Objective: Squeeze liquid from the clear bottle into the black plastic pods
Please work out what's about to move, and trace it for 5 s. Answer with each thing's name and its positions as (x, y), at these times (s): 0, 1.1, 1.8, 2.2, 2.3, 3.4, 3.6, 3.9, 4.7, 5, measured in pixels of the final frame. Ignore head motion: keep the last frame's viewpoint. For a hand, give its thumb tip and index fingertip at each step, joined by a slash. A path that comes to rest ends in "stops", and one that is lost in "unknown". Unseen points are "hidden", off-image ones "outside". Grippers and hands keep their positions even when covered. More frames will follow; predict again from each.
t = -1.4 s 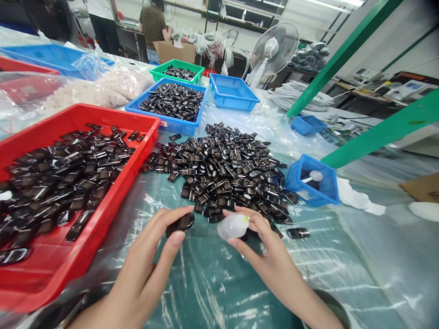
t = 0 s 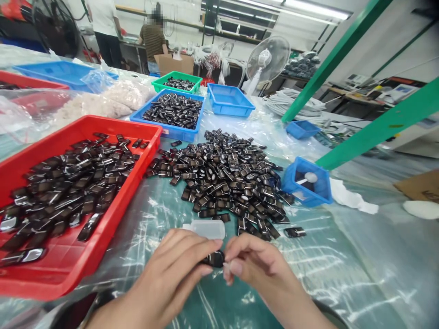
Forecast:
clear squeeze bottle with yellow tip: (206, 229) (203, 233) (250, 217) (254, 217) (255, 219) (256, 228) (272, 242) (277, 257) (271, 257) (270, 256)
black plastic pod: hidden hidden (203, 201) (207, 222) (209, 225) (199, 227) (196, 228) (199, 236) (205, 256) (205, 256)
right hand: (228, 261)/(227, 262) (205, 250)/(199, 222) (244, 222)/(244, 202) (247, 223)/(246, 203) (247, 223)/(246, 203) (253, 233)/(248, 210) (270, 241)/(261, 223) (277, 256)/(257, 239) (275, 256)/(257, 243) (273, 252)/(257, 242)

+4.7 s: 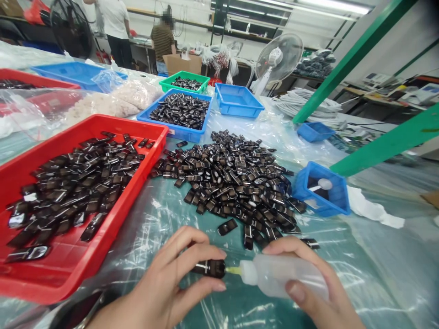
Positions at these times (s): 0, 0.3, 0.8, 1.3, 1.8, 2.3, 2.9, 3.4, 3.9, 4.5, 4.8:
clear squeeze bottle with yellow tip: (284, 276) (281, 275) (283, 274) (285, 275) (282, 271) (276, 260) (219, 232) stops
black plastic pod: (209, 268) (209, 269) (212, 262) (212, 263) (212, 263) (197, 239) (192, 247) (211, 280) (212, 280) (217, 281) (222, 282)
left hand: (224, 277)/(226, 258) (222, 281)/(225, 262) (215, 272)/(226, 254) (211, 270)/(225, 248) (211, 269)/(224, 246) (193, 245)/(207, 226) (194, 255)/(208, 234) (214, 291)/(226, 264) (215, 291)/(229, 268) (219, 288)/(230, 266) (217, 291)/(230, 269)
right hand: (289, 277)/(267, 257) (287, 272)/(267, 255) (285, 275)/(268, 256) (293, 281)/(272, 254) (289, 274)/(270, 253) (278, 260)/(260, 229) (227, 244)/(234, 221) (232, 252)/(224, 258) (233, 246)/(224, 252) (239, 275)/(238, 282) (233, 276)/(231, 274)

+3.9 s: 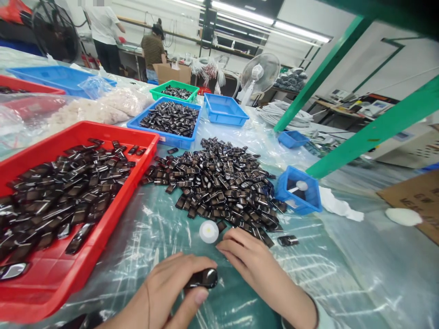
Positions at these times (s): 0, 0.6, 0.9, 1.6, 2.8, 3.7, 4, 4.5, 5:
clear squeeze bottle with yellow tip: (209, 232) (209, 232) (209, 232) (210, 229) (255, 233) (261, 260) (263, 265) (262, 268) (260, 267)
black plastic pod: (203, 279) (208, 279) (213, 280) hidden hidden hidden hidden hidden hidden
black plastic pod: (220, 226) (220, 226) (220, 226) hidden hidden (194, 249) (197, 256) (199, 267) (201, 271)
right hand: (223, 247)/(214, 254) (226, 270)/(227, 278) (222, 272)/(220, 272) (206, 241)/(211, 213) (249, 234)/(247, 211) (247, 267)/(247, 242) (253, 276)/(249, 246) (254, 287)/(249, 251) (255, 288)/(247, 254)

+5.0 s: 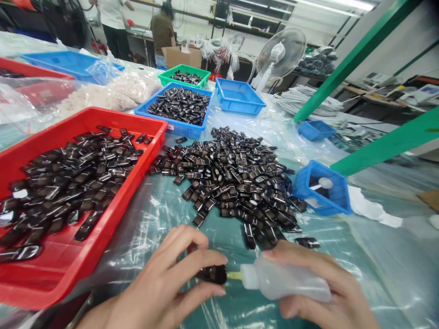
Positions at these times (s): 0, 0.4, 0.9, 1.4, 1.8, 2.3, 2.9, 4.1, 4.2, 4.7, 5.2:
clear squeeze bottle with yellow tip: (285, 281) (284, 279) (282, 279) (278, 276) (252, 227) (228, 220) (228, 220) (228, 220) (229, 220) (249, 231) (265, 249)
black plastic pod: (212, 274) (209, 268) (211, 272) (210, 270) (179, 213) (186, 224) (204, 253) hidden hidden hidden hidden
black plastic pod: (198, 220) (198, 220) (198, 220) (198, 220) (198, 220) (198, 220) (198, 220) (198, 220) (198, 220) (205, 220) (197, 255)
left hand: (221, 280)/(225, 264) (215, 273)/(222, 265) (217, 283)/(222, 267) (213, 280)/(220, 270) (178, 217)/(194, 212) (183, 231)/(196, 218) (197, 260)/(216, 242) (151, 210)/(163, 175) (182, 221)/(192, 198) (203, 224)/(211, 221) (206, 252)/(189, 265)
right hand: (277, 302)/(267, 260) (280, 307)/(265, 258) (273, 305)/(263, 259) (271, 297)/(261, 258) (249, 231)/(245, 213) (234, 242)/(231, 241) (224, 252)/(223, 256) (237, 228)/(251, 203) (226, 229)/(235, 206) (242, 237)/(246, 219) (260, 247)/(246, 228)

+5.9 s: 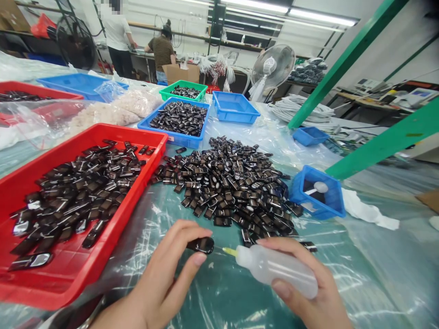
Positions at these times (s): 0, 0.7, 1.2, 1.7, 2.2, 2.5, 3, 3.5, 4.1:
clear squeeze bottle with yellow tip: (277, 269) (278, 275) (277, 275) (277, 276) (275, 276) (274, 276) (274, 267) (230, 229) (229, 232)
black plastic pod: (201, 245) (210, 262) (211, 263) (210, 266) (210, 267) (210, 266) (203, 251) (205, 253) (205, 260)
left hand: (197, 251)/(212, 236) (204, 267)/(218, 248) (205, 268)/(219, 251) (206, 269)/(217, 260) (208, 274)/(220, 254) (209, 275)/(220, 255) (199, 256)/(212, 240) (201, 261)/(214, 240) (202, 268)/(214, 241)
right hand: (275, 273)/(262, 247) (278, 284)/(260, 255) (275, 281)/(259, 257) (274, 287)/(259, 258) (274, 289)/(259, 257) (272, 286)/(259, 256) (272, 267)/(259, 245) (232, 242)/(237, 220) (223, 270)/(214, 277)

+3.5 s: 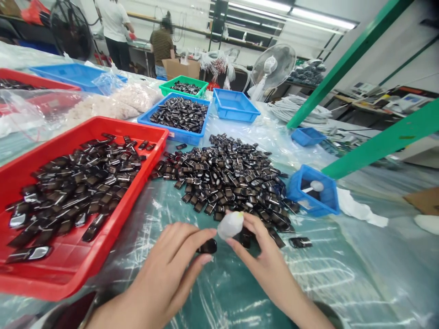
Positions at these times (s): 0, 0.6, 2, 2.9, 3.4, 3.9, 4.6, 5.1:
clear squeeze bottle with yellow tip: (230, 225) (230, 227) (230, 227) (246, 235) (257, 240) (263, 250) (274, 259) (276, 261)
black plastic pod: hidden hidden hidden (198, 220) (195, 246) (200, 229) (208, 245) (212, 261)
left hand: (204, 254)/(216, 235) (205, 261)/(216, 235) (167, 206)/(165, 178) (193, 223)/(200, 229) (204, 238)/(200, 252) (196, 232)/(215, 225) (201, 251)/(220, 232) (212, 266)/(229, 247)
right hand: (233, 237)/(237, 215) (224, 264)/(215, 271) (235, 242)/(245, 216) (243, 234)/(239, 219) (257, 240)/(245, 221) (257, 252)/(250, 232) (270, 257)/(257, 240) (277, 255)/(261, 249)

